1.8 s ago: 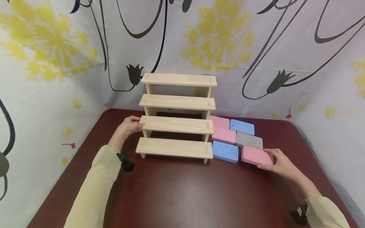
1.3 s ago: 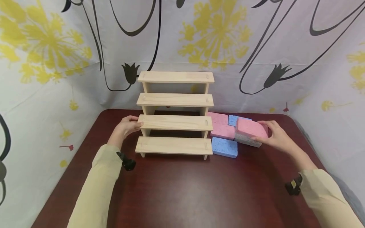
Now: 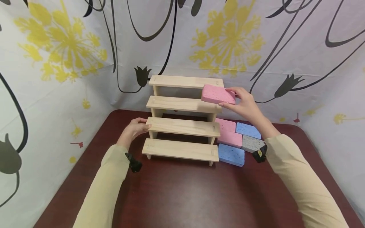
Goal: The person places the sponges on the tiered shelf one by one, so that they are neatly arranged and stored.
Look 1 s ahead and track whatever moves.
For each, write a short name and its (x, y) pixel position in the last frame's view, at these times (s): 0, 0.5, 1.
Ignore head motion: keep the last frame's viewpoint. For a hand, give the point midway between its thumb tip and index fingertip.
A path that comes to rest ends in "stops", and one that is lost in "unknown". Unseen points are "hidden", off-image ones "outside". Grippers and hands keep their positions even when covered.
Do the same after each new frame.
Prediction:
pink sponge: (218, 94) (203, 86) (190, 79)
right hand: (227, 98) (211, 89) (197, 81)

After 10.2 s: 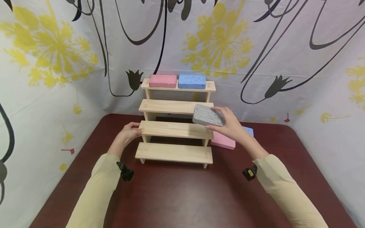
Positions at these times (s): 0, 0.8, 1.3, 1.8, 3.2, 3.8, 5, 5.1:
gray sponge: (208, 116) (168, 103) (161, 103) stops
pink sponge: (224, 141) (224, 141) (224, 141) (224, 141) (229, 148) (232, 118) (191, 106) (191, 106)
right hand: (212, 118) (173, 103) (165, 105) (194, 112) (232, 147) (236, 120) (191, 107) (191, 107)

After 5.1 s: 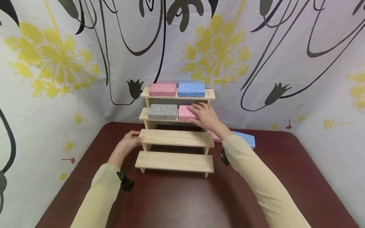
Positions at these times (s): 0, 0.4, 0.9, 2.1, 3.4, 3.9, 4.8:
blue sponge: (245, 139) (245, 139) (245, 139) (246, 143) (172, 136) (160, 133) (162, 134)
right hand: (191, 114) (196, 114) (236, 129) (252, 145) (176, 137) (161, 134) (223, 136)

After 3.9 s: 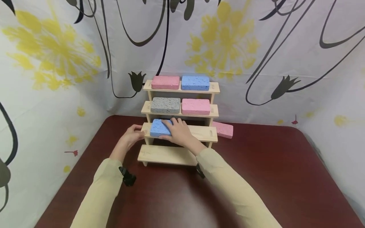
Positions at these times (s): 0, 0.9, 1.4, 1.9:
pink sponge: (223, 130) (222, 130) (224, 138) hidden
right hand: (164, 129) (227, 131) (228, 139) unknown

